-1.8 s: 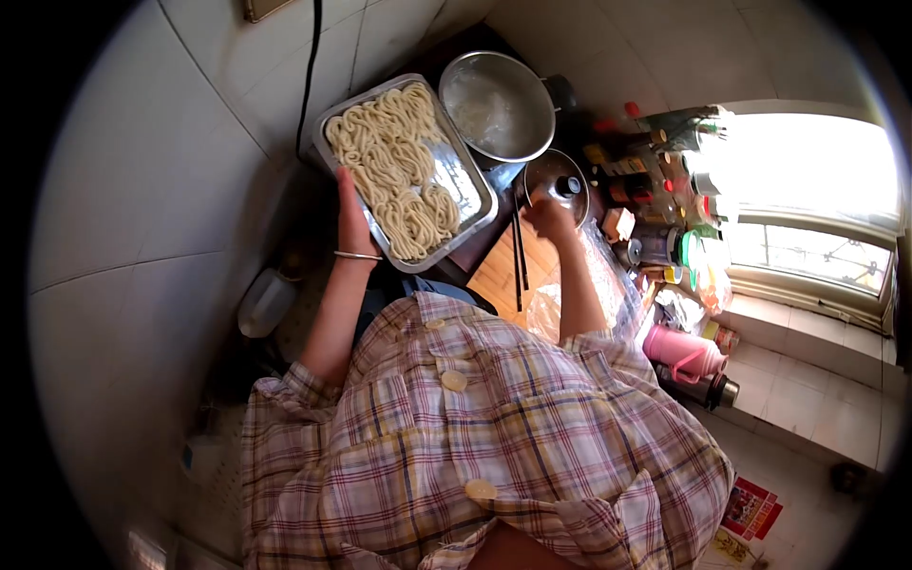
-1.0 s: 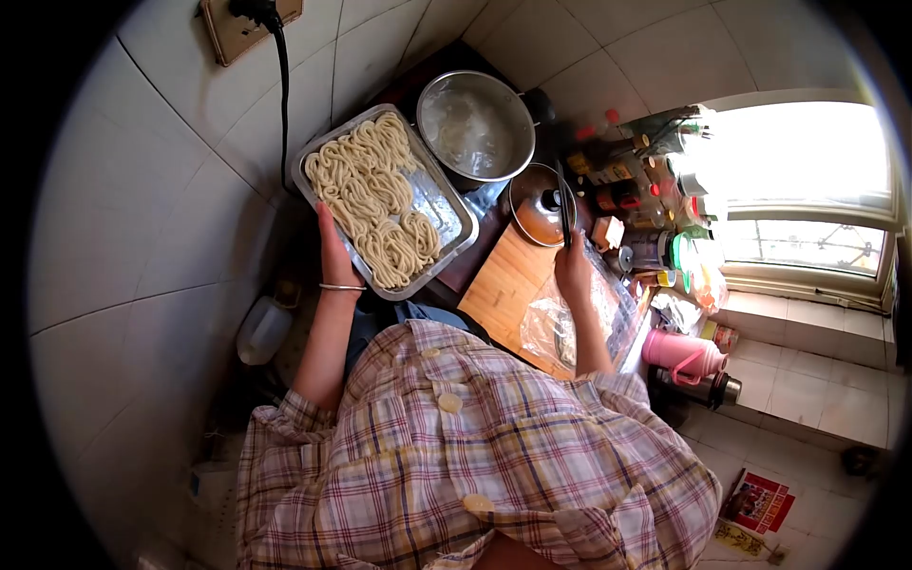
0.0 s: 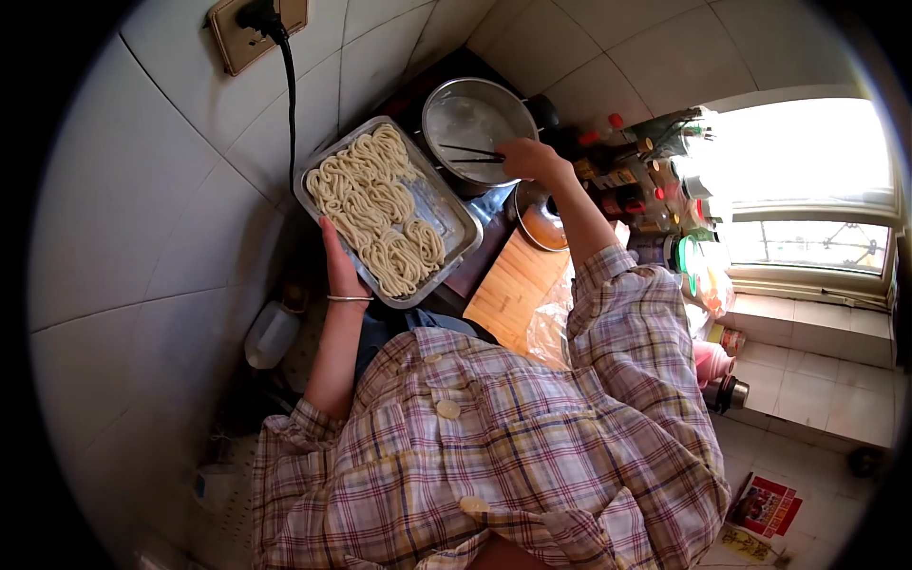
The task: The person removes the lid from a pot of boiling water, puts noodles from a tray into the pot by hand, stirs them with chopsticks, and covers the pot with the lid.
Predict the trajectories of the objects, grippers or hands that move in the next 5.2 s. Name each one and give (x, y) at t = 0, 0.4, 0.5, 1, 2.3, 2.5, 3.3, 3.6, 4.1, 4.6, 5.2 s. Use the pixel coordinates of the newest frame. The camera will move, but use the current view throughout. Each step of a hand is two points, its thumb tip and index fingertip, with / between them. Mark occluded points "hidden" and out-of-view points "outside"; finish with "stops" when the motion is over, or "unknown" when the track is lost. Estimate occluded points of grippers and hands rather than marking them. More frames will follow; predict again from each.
metal noodle tray: (388, 211) (390, 211) (390, 211) (392, 212) (376, 211) (373, 215) (380, 214) (369, 214) (371, 216) (378, 213) (370, 208)
pair of black chopsticks: (477, 154) (521, 148) (507, 158) (534, 168) hidden hidden hidden hidden hidden hidden hidden
handful of raw noodles: hidden hidden hidden hidden (404, 195) (387, 199) (458, 152) hidden hidden hidden hidden
handful of raw noodles: hidden hidden hidden hidden hidden hidden hidden (370, 224) (376, 201) (457, 146) hidden
right hand: (516, 165)/(505, 157) (545, 159)/(546, 160) (538, 166)/(539, 167) (551, 195)/(555, 187) (400, 210)/(420, 195) (388, 210)/(406, 196) (473, 128)/(479, 118) (375, 222)/(391, 198) (385, 188)/(396, 180) (460, 122)/(464, 120) (355, 243)/(360, 219)

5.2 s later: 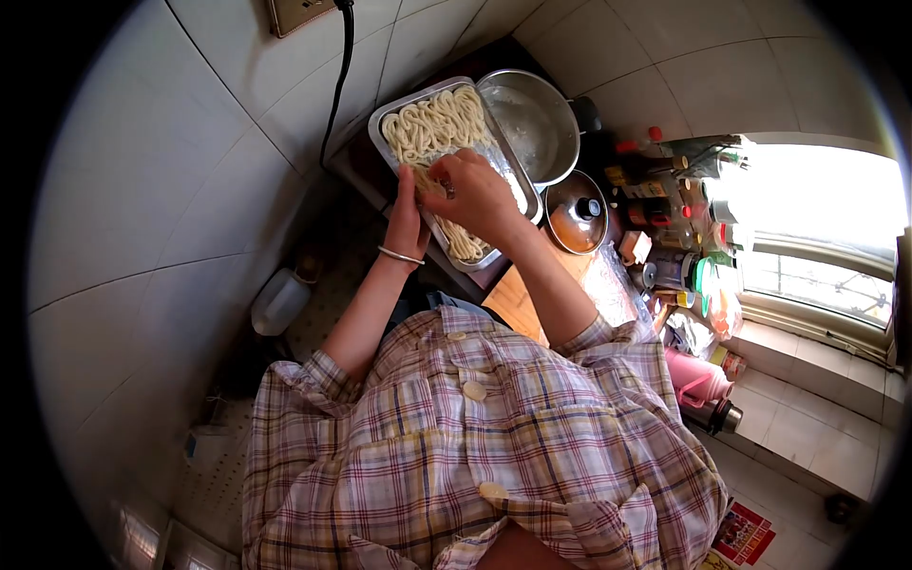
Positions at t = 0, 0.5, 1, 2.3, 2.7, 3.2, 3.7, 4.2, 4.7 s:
handful of raw noodles: (429, 181) (463, 150) (549, 115) hidden hidden hidden hidden hidden hidden
handful of raw noodles: (491, 208) (493, 209) (492, 209) (495, 202) (524, 177) (527, 132) (524, 121) hidden hidden
handful of raw noodles: (463, 241) (464, 229) (461, 226) (462, 224) (466, 224) (464, 225) (461, 227) (458, 217) (454, 226)
right hand: (434, 194)/(442, 171) (481, 145)/(481, 131) (574, 93)/(572, 88) (505, 203)/(515, 173) (535, 176)/(541, 161) (548, 111)/(547, 108) (552, 106)/(549, 97) (454, 232)/(459, 192) (460, 236)/(458, 215)

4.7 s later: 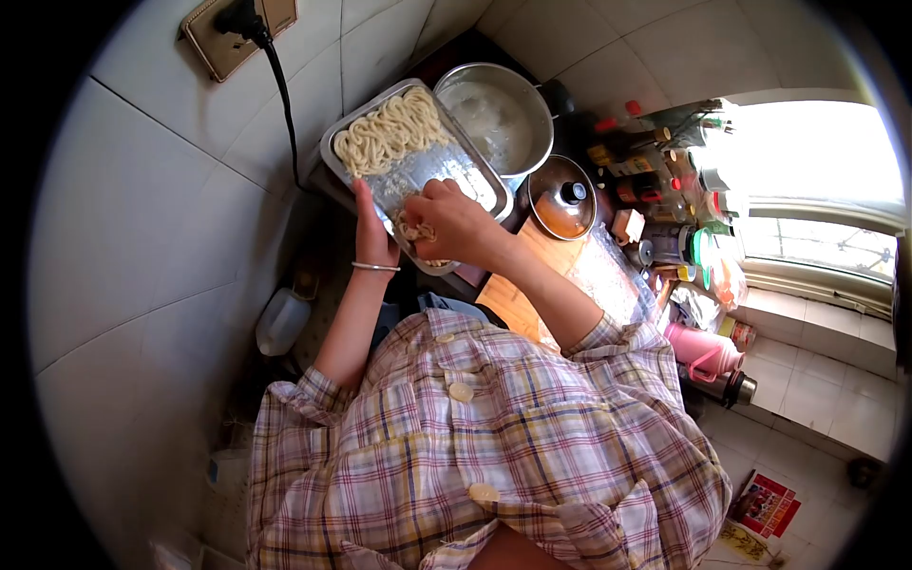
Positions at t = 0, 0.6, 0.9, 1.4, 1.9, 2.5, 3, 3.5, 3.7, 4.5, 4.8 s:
metal noodle tray: (415, 174) (417, 174) (414, 173) (413, 173) (412, 173) (408, 173) (417, 174) (433, 178) (438, 179) (424, 176) (422, 177)
pair of black chopsticks: hidden hidden hidden hidden hidden hidden hidden hidden hidden (538, 117) (508, 109)
handful of raw noodles: (419, 231) (464, 156) (452, 182) (546, 68) (486, 133) hidden hidden hidden hidden hidden hidden
left hand: (354, 182)/(394, 166) (352, 179)/(386, 164) (354, 178)/(384, 163) (353, 180)/(383, 163) (354, 177)/(383, 162) (353, 176)/(382, 159) (352, 180)/(382, 166) (366, 183)/(395, 172) (369, 185)/(399, 174) (351, 183)/(379, 171) (348, 187)/(378, 175)
right hand: (424, 241)/(419, 220) (468, 143)/(467, 138) (467, 137)/(467, 136) (570, 35)/(567, 33) (493, 110)/(496, 97) (448, 209)/(451, 199) (523, 135)/(529, 130) (450, 236)/(440, 219) (461, 233)/(453, 216) (557, 124)/(552, 119) (537, 111)/(532, 106)

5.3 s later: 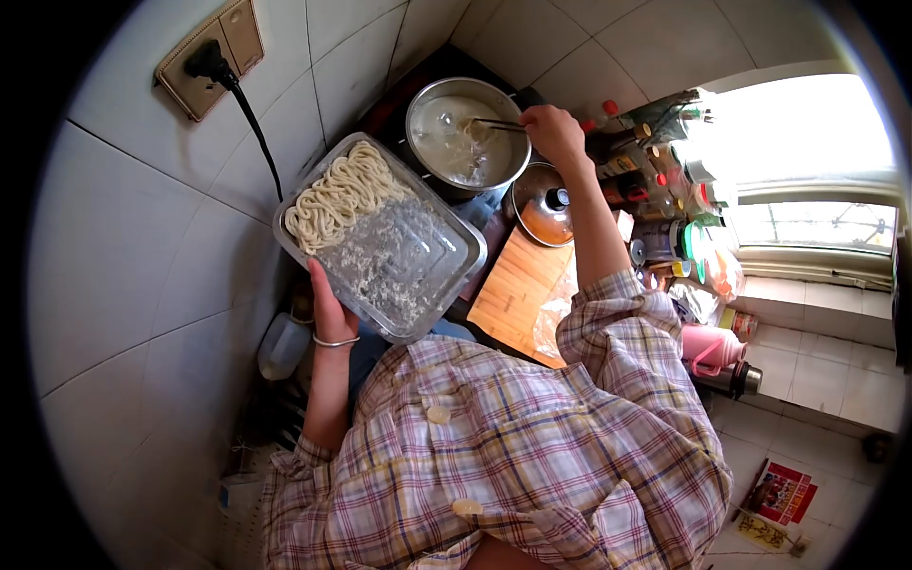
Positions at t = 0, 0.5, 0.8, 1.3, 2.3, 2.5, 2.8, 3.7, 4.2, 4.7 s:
pair of black chopsticks: (503, 125) (470, 154) (456, 155) (514, 129) (577, 195) (577, 198) (557, 182) (454, 79) (458, 81) (494, 108)
glass pot lid with black knob: (544, 204) (544, 204) (544, 204) (544, 204) (544, 204) (545, 204) (546, 202) (461, 133) stops
right hand: (532, 129)/(523, 124) (502, 148)/(490, 145) (487, 147)/(473, 146) (534, 129)/(530, 125) (584, 213)/(581, 210) (568, 202)/(584, 206) (555, 195)/(574, 195) (474, 125)/(498, 106) (471, 127)/(498, 109) (489, 126)/(514, 111)

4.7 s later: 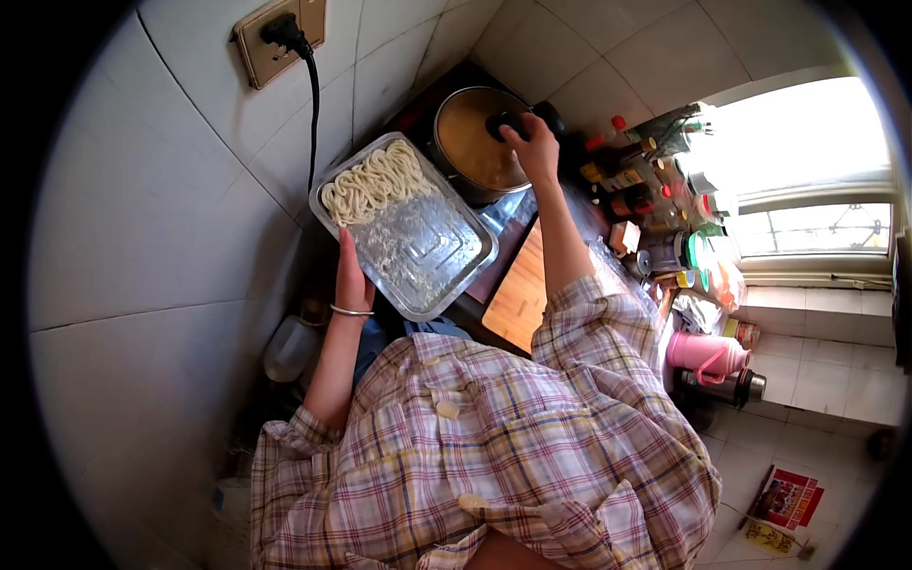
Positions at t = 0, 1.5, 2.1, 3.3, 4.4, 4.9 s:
pair of black chopsticks: (513, 114) (520, 253) (518, 256) stops
right hand: (509, 130)/(531, 118) (509, 277)/(522, 298) stops

